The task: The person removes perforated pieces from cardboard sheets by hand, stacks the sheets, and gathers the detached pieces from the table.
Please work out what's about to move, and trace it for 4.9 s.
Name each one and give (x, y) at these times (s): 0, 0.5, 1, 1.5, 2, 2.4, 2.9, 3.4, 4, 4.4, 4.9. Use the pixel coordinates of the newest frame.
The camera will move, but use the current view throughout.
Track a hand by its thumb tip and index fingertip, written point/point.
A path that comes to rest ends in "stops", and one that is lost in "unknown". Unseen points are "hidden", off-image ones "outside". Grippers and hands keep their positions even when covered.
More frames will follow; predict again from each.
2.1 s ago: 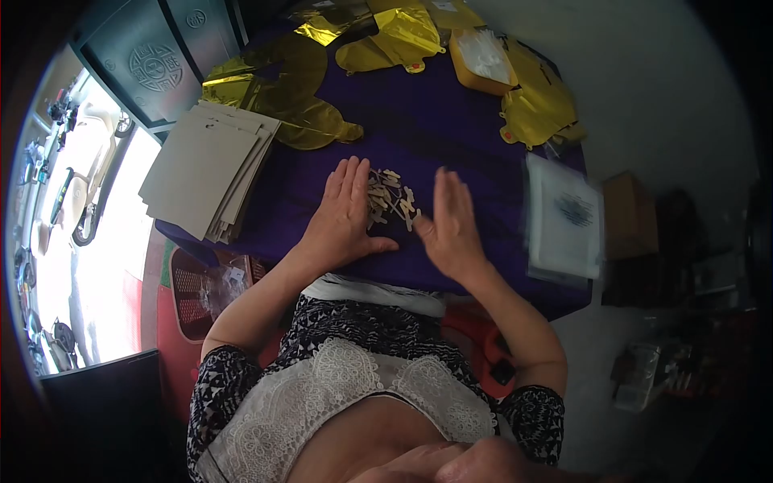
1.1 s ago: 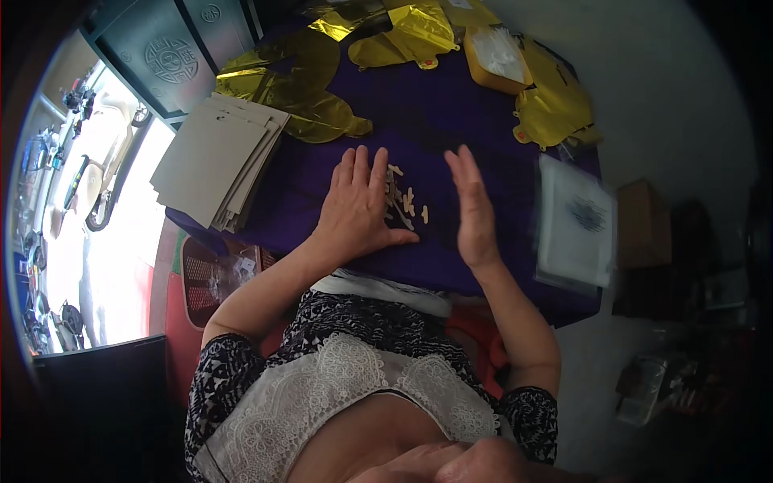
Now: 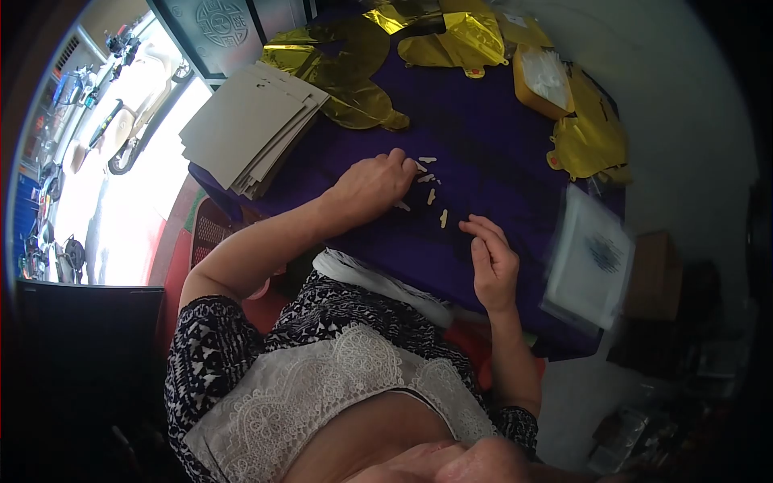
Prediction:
bunch of small cardboard pieces: (409, 173) (381, 137) (157, 222) hidden hidden hidden hidden hidden hidden hidden hidden
bunch of small cardboard pieces: (425, 193) (425, 193) (425, 193) (425, 193) (425, 193) (425, 193) (425, 193) (403, 179) (410, 197) (411, 200) (416, 203)
left hand: (397, 183)/(403, 170) (382, 141)/(382, 143) (154, 207)/(159, 203) (199, 231)/(207, 236) (205, 233)/(206, 227) (210, 240)/(201, 232) (283, 276)/(291, 264) (318, 244)/(327, 210) (385, 216)/(386, 152) (396, 225)/(405, 164) (401, 233)/(413, 172)
right hand: (475, 239)/(468, 227) (473, 240)/(465, 227) (474, 236)/(460, 223) (482, 234)/(473, 220) (482, 237)/(472, 225) (470, 228)/(469, 205) (382, 199)/(373, 159) (405, 242)/(384, 204) (450, 183)/(433, 162) (438, 179)/(417, 161) (477, 195)/(465, 174)

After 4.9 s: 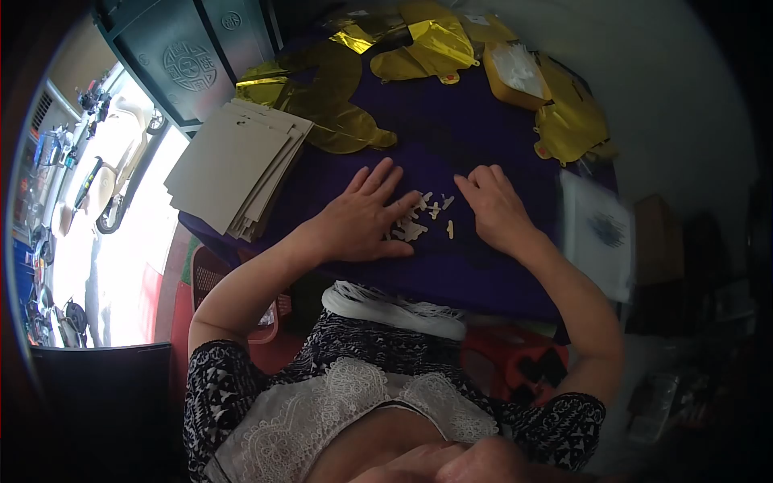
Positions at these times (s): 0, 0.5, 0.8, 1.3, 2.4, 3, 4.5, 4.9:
bunch of small cardboard pieces: (418, 217) (414, 218) (408, 222) (422, 226) (422, 224) (410, 227) hidden (384, 299)
left hand: (409, 251)/(409, 187) (399, 239)/(389, 172) (397, 242)/(391, 193) (410, 241)/(408, 203) (402, 219)/(410, 188) (389, 303)/(411, 313) (373, 266)/(405, 275) (375, 263)/(415, 282)
right hand: (476, 199)/(461, 180) (450, 202)/(437, 180) (439, 215)/(422, 196) (453, 227)/(443, 208) (461, 239)/(449, 228) (409, 231)/(418, 187) (340, 334)/(372, 269) (363, 271)/(383, 201)

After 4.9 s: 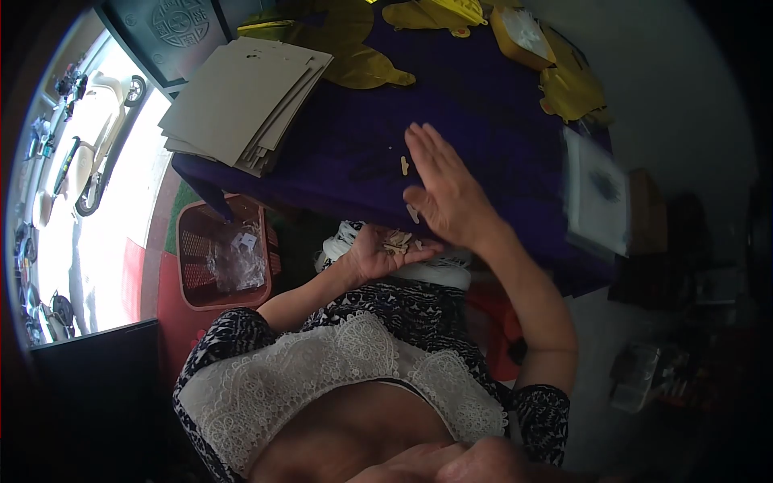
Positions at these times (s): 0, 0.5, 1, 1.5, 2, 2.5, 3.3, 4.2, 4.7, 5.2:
bunch of small cardboard pieces: (397, 243) (394, 247) (391, 247) (280, 252) hidden hidden hidden hidden hidden hidden
left hand: (388, 205)/(429, 225) (387, 216)/(416, 223) (388, 221)/(415, 223) (267, 238)/(292, 226) (203, 242)/(207, 253) (316, 271)/(291, 226) (322, 107)/(327, 44) (390, 214)/(381, 209) (363, 282)/(358, 282) (371, 276)/(367, 272)
right hand: (398, 198)/(414, 131) (390, 283)/(392, 200) (397, 300)/(399, 226) (444, 272)/(432, 207) (424, 254)/(418, 188) (301, 254)/(270, 236) (451, 241)/(432, 235) (451, 267)/(453, 267) (403, 239)/(402, 235) (409, 239)/(411, 238)

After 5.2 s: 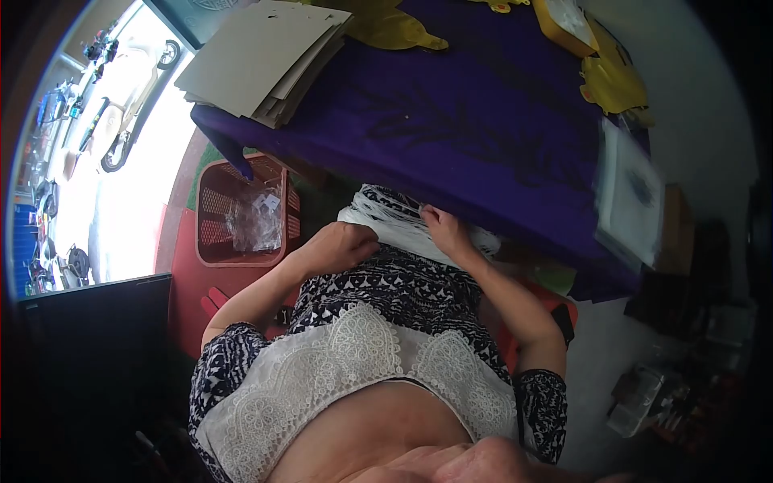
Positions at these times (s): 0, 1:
left hand: (375, 248)/(372, 243) (601, 201)/(604, 190)
right hand: (424, 214)/(426, 214) (571, 234)/(544, 230)

